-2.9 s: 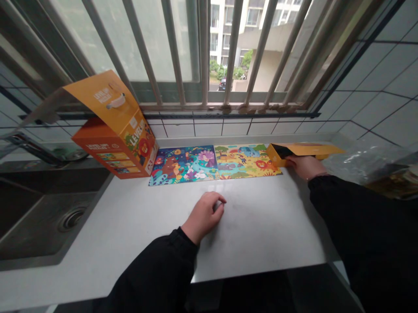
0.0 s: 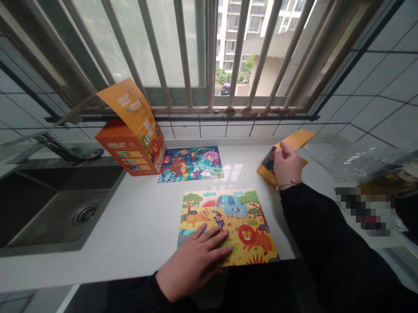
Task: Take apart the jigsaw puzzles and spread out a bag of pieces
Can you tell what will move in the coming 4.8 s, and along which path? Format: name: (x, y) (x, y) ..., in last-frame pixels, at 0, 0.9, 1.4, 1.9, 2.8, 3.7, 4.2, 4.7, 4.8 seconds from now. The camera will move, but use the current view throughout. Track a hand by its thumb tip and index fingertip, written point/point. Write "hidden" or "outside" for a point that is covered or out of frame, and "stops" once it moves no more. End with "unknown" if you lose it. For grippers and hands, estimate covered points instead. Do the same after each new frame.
small yellow puzzle box with white-lined lid: (281, 163) (256, 150) (256, 150) (254, 150) (262, 165) (279, 163) stops
yellow safari jigsaw puzzle: (227, 226) (218, 220) (218, 220) (218, 220) (218, 220) (213, 214) stops
clear plastic bag: (353, 163) (358, 162) (368, 160) (354, 163) stops
left hand: (214, 271)/(235, 251) (209, 257)/(225, 243) (207, 258)/(222, 244) (209, 259)/(222, 242) (207, 260)/(221, 243) (207, 251)/(213, 234) (215, 212)/(215, 212) (213, 195)/(215, 191) (214, 196)/(215, 192)
right hand: (276, 149)/(279, 142) (306, 168)/(317, 161) (312, 157)/(322, 145) (273, 155)/(267, 147) (261, 151)/(262, 141) (251, 184)/(250, 182) (238, 177)/(242, 180) (234, 176)/(240, 170) (232, 179)/(236, 172)

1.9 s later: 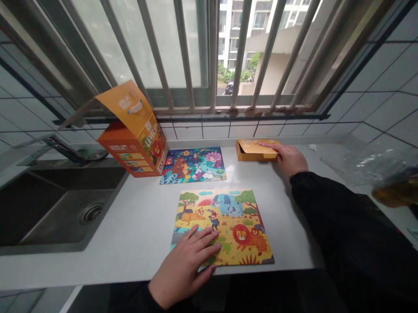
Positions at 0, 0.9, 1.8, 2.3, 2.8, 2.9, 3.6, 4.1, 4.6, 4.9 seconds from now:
small yellow puzzle box with white-lined lid: (259, 150) (267, 167) (285, 165) stops
yellow safari jigsaw puzzle: (221, 225) (221, 225) (215, 218) stops
bunch of safari puzzle pieces: hidden hidden hidden (238, 186) (238, 184) (237, 184) (241, 196) (241, 191) (239, 191) (244, 192)
left hand: (210, 266)/(223, 248) (208, 266)/(222, 249) (208, 256)/(214, 239) (217, 216)/(217, 215) (215, 198)/(217, 193) (216, 199)/(218, 194) (215, 200)/(217, 194) (217, 201)/(222, 192) (221, 208)/(229, 201) (221, 208)/(229, 201)
right hand: (279, 156)/(273, 148) (267, 152)/(267, 141) (255, 187)/(255, 185) (242, 179)/(246, 182) (237, 178)/(243, 172) (235, 181)/(239, 174) (240, 203)/(237, 188) (236, 194)/(239, 192) (234, 194)/(239, 196) (239, 196)/(241, 193)

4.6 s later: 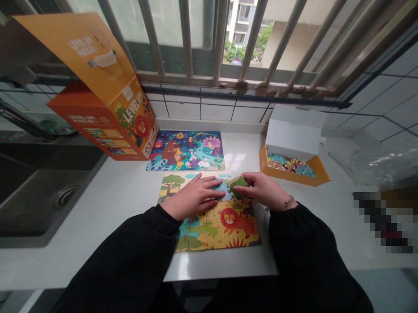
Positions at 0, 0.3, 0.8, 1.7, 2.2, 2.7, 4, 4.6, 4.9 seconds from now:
bunch of safari puzzle pieces: (240, 186) (246, 188) (249, 210) (260, 208) (249, 215) (252, 215) (258, 215) (254, 211) (251, 210)
left hand: (216, 203)/(226, 196) (217, 203)/(225, 196) (217, 204)/(224, 196) (226, 214)/(226, 197) (226, 215)/(225, 197) (230, 230)/(232, 205) (228, 234)/(233, 205) stops
right hand: (233, 189)/(238, 192) (240, 193)/(241, 189) (246, 216)/(247, 198) (253, 205)/(262, 198) (246, 218)/(250, 206) (251, 214)/(254, 207) (260, 213)/(264, 207) (252, 206)/(258, 199) (247, 204)/(252, 197)

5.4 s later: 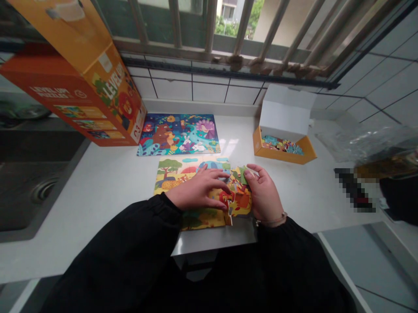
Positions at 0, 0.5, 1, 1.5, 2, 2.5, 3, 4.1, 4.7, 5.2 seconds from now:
bunch of safari puzzle pieces: (242, 178) (224, 158) (219, 157) (210, 163) (210, 167) (213, 176) (217, 203) hidden (216, 180) (201, 164)
yellow puzzle piece with red grass: (230, 213) (230, 213) (230, 213) (230, 213) (230, 213) (230, 213) (230, 213) (235, 212) (220, 183) hidden
left hand: (225, 209)/(229, 196) (225, 176)/(220, 180) (207, 153)/(209, 159) (215, 164)/(212, 158) (215, 168)/(213, 163) (219, 176)/(218, 172) (217, 205)/(222, 196) unknown
right hand: (245, 170)/(247, 167) (229, 149)/(232, 142) (224, 151)/(227, 146) (218, 154)/(214, 150) (221, 199)/(223, 210) (222, 195)/(241, 201) (225, 210)/(229, 201) (234, 204)/(232, 196) (227, 176)/(229, 171) (228, 154)/(228, 157)

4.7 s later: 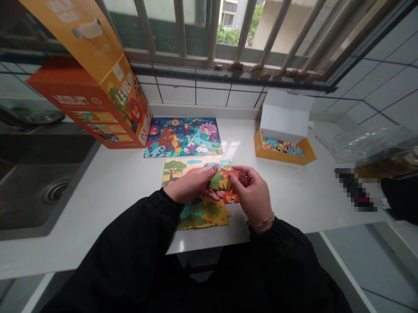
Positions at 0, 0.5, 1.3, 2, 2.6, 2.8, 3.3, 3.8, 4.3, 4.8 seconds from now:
bunch of safari puzzle pieces: (220, 180) (205, 164) (206, 164) (209, 163) (209, 167) stops
blue elephant puzzle piece: hidden (225, 176) (225, 176) (225, 176) (226, 176) (226, 177) (226, 175) (227, 164) (209, 166) hidden
left hand: (223, 172)/(224, 175) (212, 161)/(208, 161) (212, 161)/(209, 161) (217, 163)/(214, 159) (217, 166)/(214, 164) (217, 165)/(213, 164) (215, 165)/(212, 162) (214, 162)/(212, 161) (220, 169)/(215, 163) (220, 171)/(215, 167)
right hand: (231, 176)/(232, 171) (231, 156)/(230, 158) (226, 156)/(230, 149) (215, 161)/(215, 157) (234, 159)/(233, 168) (235, 160)/(236, 173) (233, 159)/(236, 172) (229, 155)/(236, 154) (230, 157)/(232, 167) (239, 174)/(240, 181)

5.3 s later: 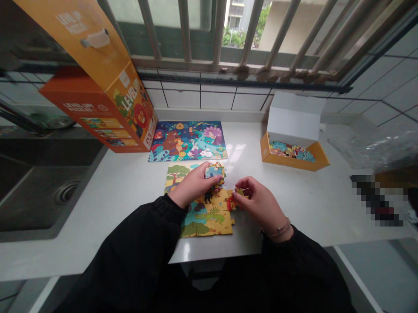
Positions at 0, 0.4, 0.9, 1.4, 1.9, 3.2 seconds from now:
red lion face puzzle piece: (235, 199) (234, 197) (233, 198) (228, 198) (234, 194) (232, 181)
right hand: (233, 193)/(236, 189) (234, 192)/(236, 187) (233, 191)/(236, 188) (220, 209)/(217, 184) (233, 194)/(229, 179) (233, 182)/(235, 173)

